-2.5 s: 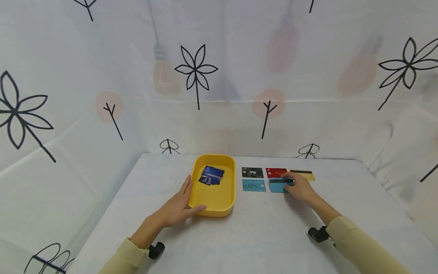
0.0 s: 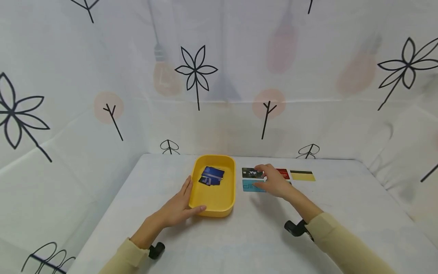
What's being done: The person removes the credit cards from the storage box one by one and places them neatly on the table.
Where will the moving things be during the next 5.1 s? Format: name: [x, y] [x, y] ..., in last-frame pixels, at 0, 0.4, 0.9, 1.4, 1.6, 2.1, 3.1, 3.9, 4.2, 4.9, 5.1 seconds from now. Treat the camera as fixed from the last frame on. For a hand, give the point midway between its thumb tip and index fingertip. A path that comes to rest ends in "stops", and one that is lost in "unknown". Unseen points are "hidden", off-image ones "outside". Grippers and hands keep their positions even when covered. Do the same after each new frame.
right hand: [260, 177] [245, 174] [229, 175] [219, 173] [219, 172] [219, 174] [219, 178] [218, 169] [219, 166] [218, 170] [221, 170]

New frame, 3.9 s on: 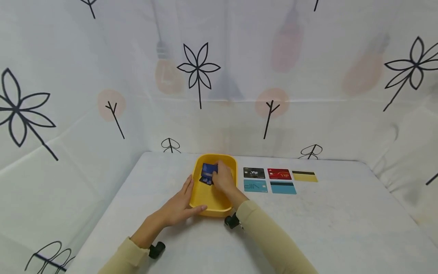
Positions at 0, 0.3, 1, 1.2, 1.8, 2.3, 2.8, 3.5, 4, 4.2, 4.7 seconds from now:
dark blue credit card: [211, 170] [211, 168] [209, 173] [212, 173] [222, 177] [233, 178] [244, 177] [265, 180] [282, 183] [289, 183] [307, 185]
right hand: [219, 168] [220, 165] [220, 170] [223, 170] [233, 173] [245, 173] [256, 173] [277, 176] [294, 178] [301, 179] [321, 181]

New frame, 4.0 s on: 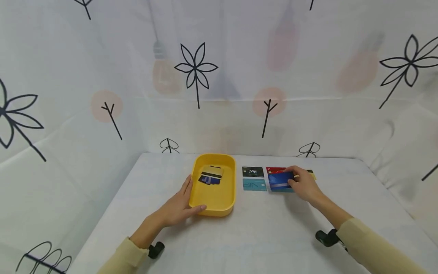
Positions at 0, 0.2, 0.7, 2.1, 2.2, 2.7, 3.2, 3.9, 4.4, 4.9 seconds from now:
dark blue credit card: [281, 181] [288, 181] [306, 183] [308, 186] stops
right hand: [293, 177] [300, 177] [319, 179] [322, 184] [321, 185] [321, 185] [318, 180] [287, 175] [267, 179] [247, 179]

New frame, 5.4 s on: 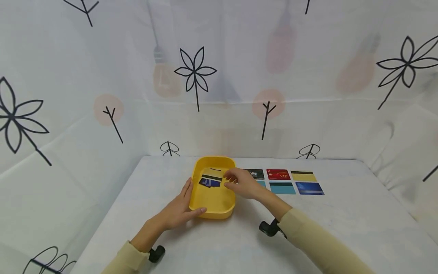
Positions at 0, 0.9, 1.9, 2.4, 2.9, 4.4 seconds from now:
right hand: [230, 182] [218, 174] [220, 181] [222, 176] [222, 172] [228, 174]

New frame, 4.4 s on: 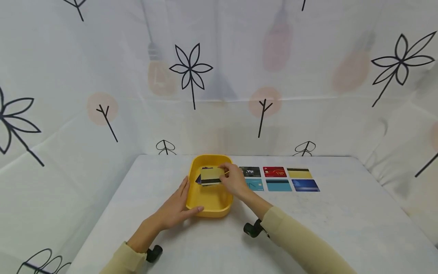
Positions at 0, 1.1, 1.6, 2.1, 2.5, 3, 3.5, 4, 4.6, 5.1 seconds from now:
gold card with black stripe: [212, 177] [231, 177] [246, 178] [256, 185] [254, 196] [254, 199] stops
right hand: [225, 173] [245, 174] [259, 176] [269, 183] [268, 193] [266, 198] [266, 199] [266, 199] [262, 187] [247, 179]

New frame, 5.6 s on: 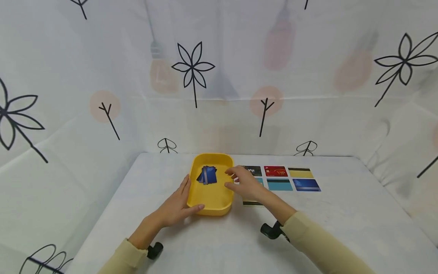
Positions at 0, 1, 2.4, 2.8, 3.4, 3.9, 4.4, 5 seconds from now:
right hand: [231, 180] [213, 178] [219, 175] [219, 172] [220, 165] [220, 166] [223, 168] [230, 172]

